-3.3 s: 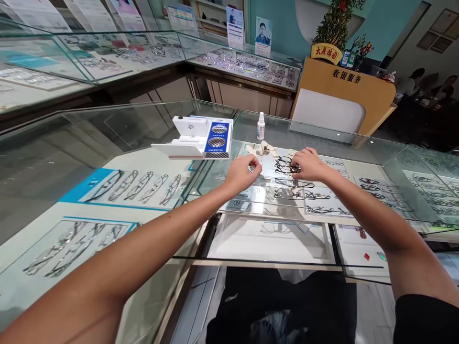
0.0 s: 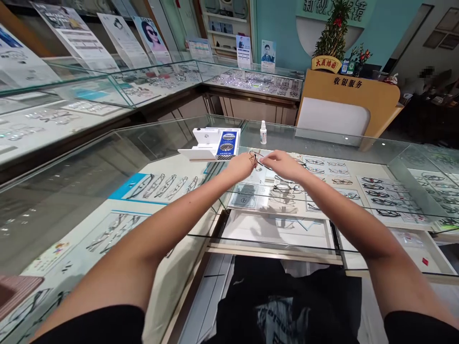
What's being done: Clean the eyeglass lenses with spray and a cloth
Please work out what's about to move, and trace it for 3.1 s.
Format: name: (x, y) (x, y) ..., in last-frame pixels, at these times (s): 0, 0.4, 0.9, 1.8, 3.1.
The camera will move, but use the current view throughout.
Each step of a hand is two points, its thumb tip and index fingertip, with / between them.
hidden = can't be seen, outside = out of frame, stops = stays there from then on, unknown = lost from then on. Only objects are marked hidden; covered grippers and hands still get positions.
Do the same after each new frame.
beige cleaning cloth: (242, 163) (234, 167) (230, 172) stops
thin-framed eyeglasses: (257, 158) (244, 169) (255, 171) (300, 133) (306, 125)
left hand: (255, 165)/(254, 169) (233, 175)/(234, 177) (289, 190)/(287, 188) (305, 141)/(296, 143) (293, 140)/(286, 142)
right hand: (258, 159)/(263, 170) (243, 170)/(250, 173) (309, 146)/(307, 153) (304, 141)/(301, 147) (310, 151)/(311, 140)

